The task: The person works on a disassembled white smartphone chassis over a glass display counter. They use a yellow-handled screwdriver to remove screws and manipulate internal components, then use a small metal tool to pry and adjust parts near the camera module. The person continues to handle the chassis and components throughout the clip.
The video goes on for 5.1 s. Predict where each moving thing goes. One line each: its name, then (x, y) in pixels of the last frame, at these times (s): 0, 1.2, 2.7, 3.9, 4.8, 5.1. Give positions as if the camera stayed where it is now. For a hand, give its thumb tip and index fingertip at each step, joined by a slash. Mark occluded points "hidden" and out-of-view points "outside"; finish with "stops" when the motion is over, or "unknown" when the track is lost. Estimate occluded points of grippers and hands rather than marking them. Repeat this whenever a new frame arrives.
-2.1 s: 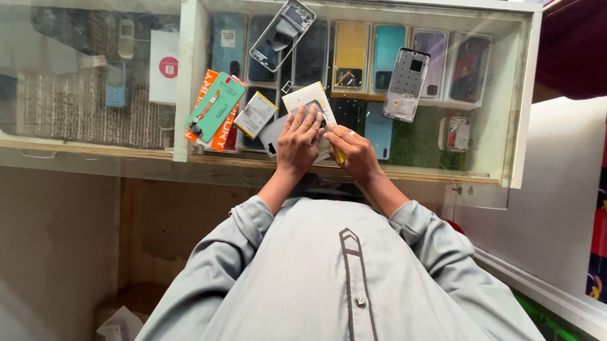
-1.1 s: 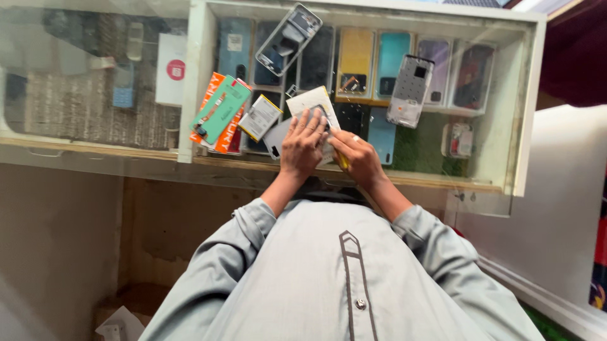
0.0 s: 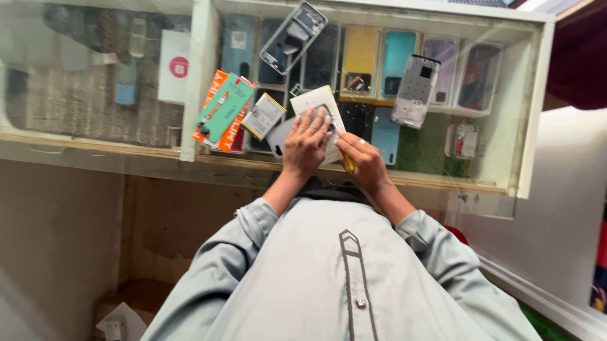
yellow-handled screwdriver: (345, 156) (343, 144) stops
right hand: (342, 153)/(339, 142) (338, 146)/(333, 134) (338, 141)/(334, 128) stops

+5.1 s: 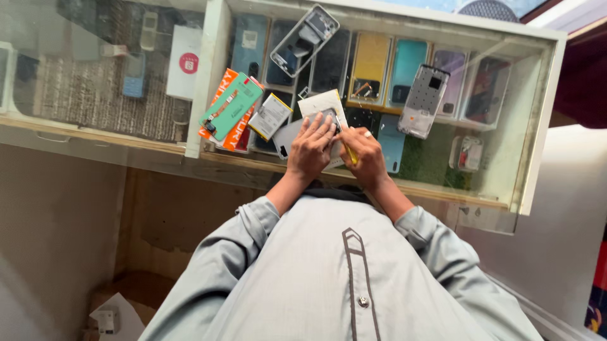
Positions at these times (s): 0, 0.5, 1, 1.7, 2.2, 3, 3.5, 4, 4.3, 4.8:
right hand: (343, 148)/(341, 137) (342, 146)/(339, 132) (340, 143)/(338, 130) (340, 146)/(339, 132) (339, 145)/(338, 132) (341, 140)/(339, 130) (339, 137)/(336, 125) stops

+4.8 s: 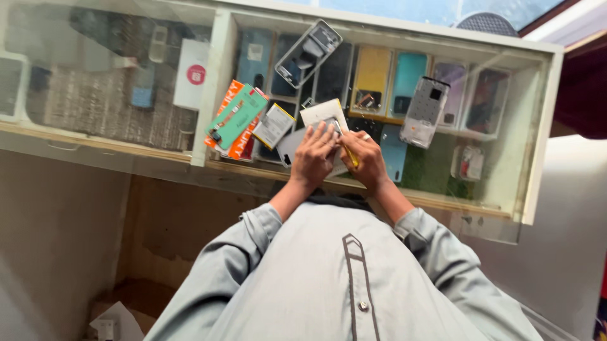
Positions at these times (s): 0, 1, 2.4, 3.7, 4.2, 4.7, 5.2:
yellow-handled screwdriver: (350, 153) (348, 153) (343, 150) (346, 148) (366, 136) (401, 141) (396, 141)
left hand: (334, 146)/(336, 133) (335, 145)/(336, 134) (332, 147)/(335, 134) (334, 149)/(335, 133) (337, 148)/(336, 135) (328, 146)/(318, 118) (329, 141)/(318, 124)
right hand: (341, 145)/(339, 135) (341, 146)/(338, 135) (336, 144)/(335, 135) (340, 144)/(339, 135) (360, 133)/(362, 121) (386, 144)/(403, 159) (388, 135)/(392, 136)

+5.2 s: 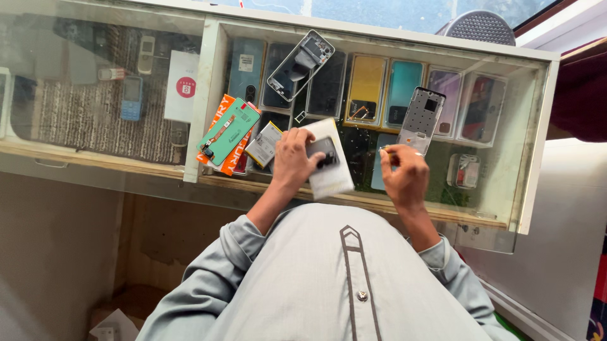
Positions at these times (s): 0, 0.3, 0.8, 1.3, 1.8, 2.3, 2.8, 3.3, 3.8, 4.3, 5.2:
grey phone back panel: (307, 158) (306, 171) (310, 172) (312, 174) (315, 175) (318, 177) (315, 178) (311, 185) (312, 181) (317, 178) (316, 176)
white padded sheet: (326, 159) (323, 173) (329, 181) stops
left hand: (323, 156)/(312, 140) (321, 165)/(316, 147) (326, 175)/(318, 152) (326, 159)/(323, 157) (313, 139)/(314, 151) (332, 168)/(323, 172) (330, 165)/(324, 164) (327, 170)/(321, 169) (329, 167)/(323, 165) (336, 167)/(334, 166) (334, 164)/(334, 157)
right hand: (383, 150)/(388, 152) (350, 155)/(350, 152) (344, 161)/(345, 155) (343, 154)/(344, 150) (344, 147)/(344, 156) (347, 150)/(351, 160) (345, 158)/(347, 163) (342, 165)/(349, 167) (348, 154)/(344, 148) (344, 150)/(347, 163) (342, 154)/(339, 150)

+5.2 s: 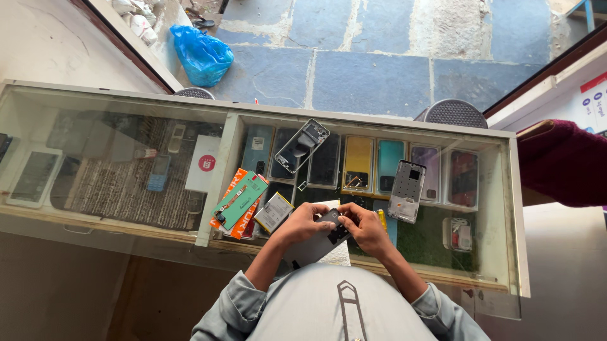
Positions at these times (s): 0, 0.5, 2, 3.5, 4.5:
left hand: (333, 227)/(334, 221) (335, 228)/(332, 229) stops
right hand: (340, 218)/(337, 214) (339, 213)/(341, 216) (348, 214)/(356, 216) (338, 212)/(343, 223) (338, 215)/(342, 224)

